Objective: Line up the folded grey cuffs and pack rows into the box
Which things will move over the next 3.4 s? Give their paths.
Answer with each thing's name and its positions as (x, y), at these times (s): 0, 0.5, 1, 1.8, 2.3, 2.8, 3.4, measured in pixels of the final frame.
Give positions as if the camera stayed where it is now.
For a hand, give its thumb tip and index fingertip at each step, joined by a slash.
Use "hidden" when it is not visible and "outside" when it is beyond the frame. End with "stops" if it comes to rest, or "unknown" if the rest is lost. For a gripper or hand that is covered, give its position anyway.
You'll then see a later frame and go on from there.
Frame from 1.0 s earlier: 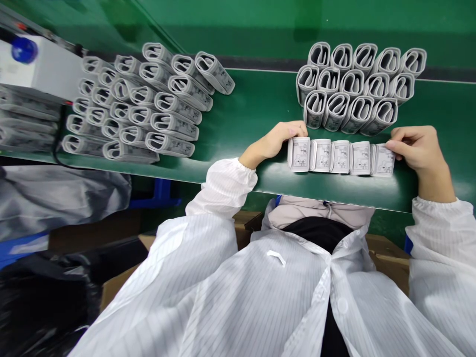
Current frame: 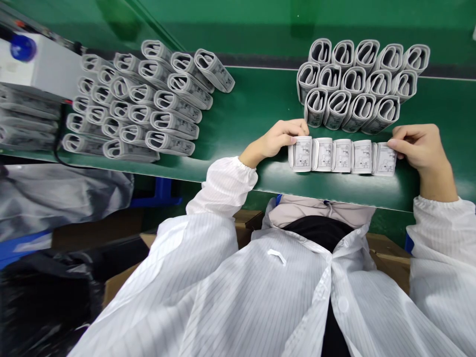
left hand: (303, 141)/(297, 147) (301, 143)/(298, 148) (300, 142)/(298, 148) (305, 139)/(288, 138) stops

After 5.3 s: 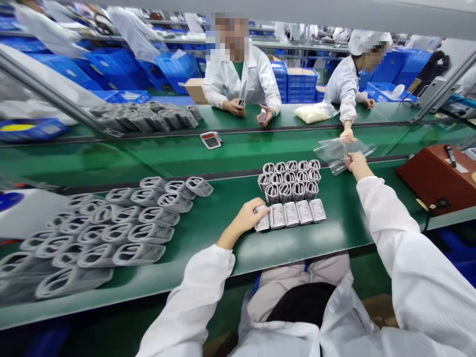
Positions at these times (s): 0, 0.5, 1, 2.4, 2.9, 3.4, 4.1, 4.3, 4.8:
clear plastic sheet: hidden (318, 167) (163, 230) hidden hidden hidden hidden hidden hidden
left hand: (269, 208)/(264, 213) (275, 207)/(274, 176) (205, 262)/(172, 223) outside (260, 236)/(254, 206) (268, 230)/(259, 205) (260, 229)/(249, 201) (265, 230)/(253, 199) (268, 227)/(257, 197)

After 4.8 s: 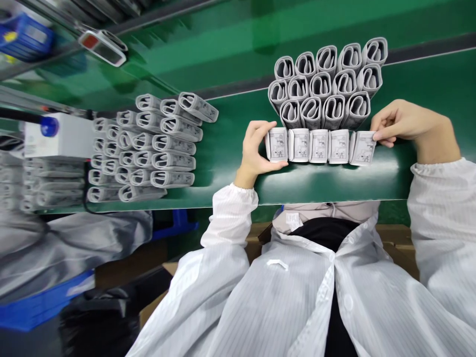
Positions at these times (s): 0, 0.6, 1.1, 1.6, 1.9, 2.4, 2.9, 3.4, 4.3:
left hand: (290, 165)/(276, 125) (288, 170)/(276, 125) (287, 171)/(272, 128) (283, 162)/(270, 133) (284, 159)/(273, 137) (278, 154)/(269, 138) stops

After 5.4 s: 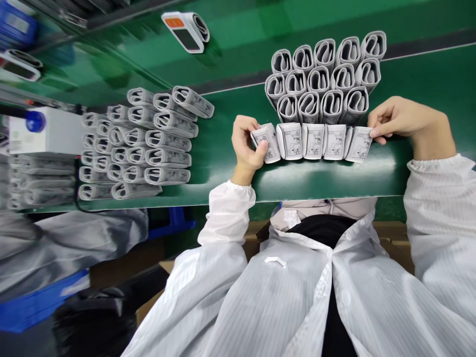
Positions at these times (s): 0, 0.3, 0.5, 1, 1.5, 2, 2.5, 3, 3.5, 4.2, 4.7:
left hand: (264, 148)/(254, 133) (264, 147)/(256, 132) (268, 146)/(259, 133) (269, 147)/(260, 134) (269, 146)/(260, 134) (271, 145)/(261, 132) stops
right hand: (368, 138)/(375, 138) (368, 138)/(374, 139) (368, 138)/(375, 138) (367, 138)/(374, 137) (366, 138)/(374, 137) (366, 138)/(373, 138) (366, 139)/(373, 138) (376, 108)/(372, 120) (425, 50)/(436, 76) (468, 27)/(446, 80) (455, 35)/(435, 69)

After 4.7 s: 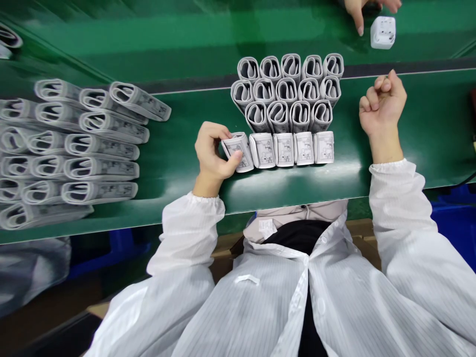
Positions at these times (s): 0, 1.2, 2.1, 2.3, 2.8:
row of five folded grey cuffs: (283, 150) (294, 142) (291, 154) (295, 154) (299, 98)
block of folded grey cuffs: (286, 93) (286, 93) (260, 109) (271, 102) (297, 41)
left hand: (243, 153)/(226, 142) (258, 153)/(240, 148) (270, 154)/(228, 131) (274, 158)/(229, 120) (280, 117)/(259, 63)
right hand: (392, 64)/(383, 89) (352, 86)/(357, 69) (301, 124)/(298, 93) (311, 132)/(313, 96) (301, 117)/(319, 73)

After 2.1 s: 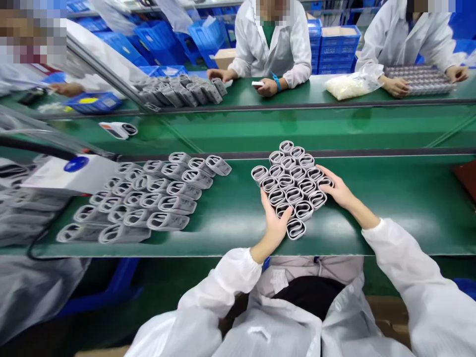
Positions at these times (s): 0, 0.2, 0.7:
row of five folded grey cuffs: (306, 206) (310, 207) (314, 167)
block of folded grey cuffs: (290, 177) (299, 174) (315, 142)
left hand: (291, 205)/(263, 185) (294, 209)/(267, 180) (300, 179)/(290, 147)
right hand: (316, 185)/(314, 164) (323, 191)/(325, 167) (315, 178)/(329, 153)

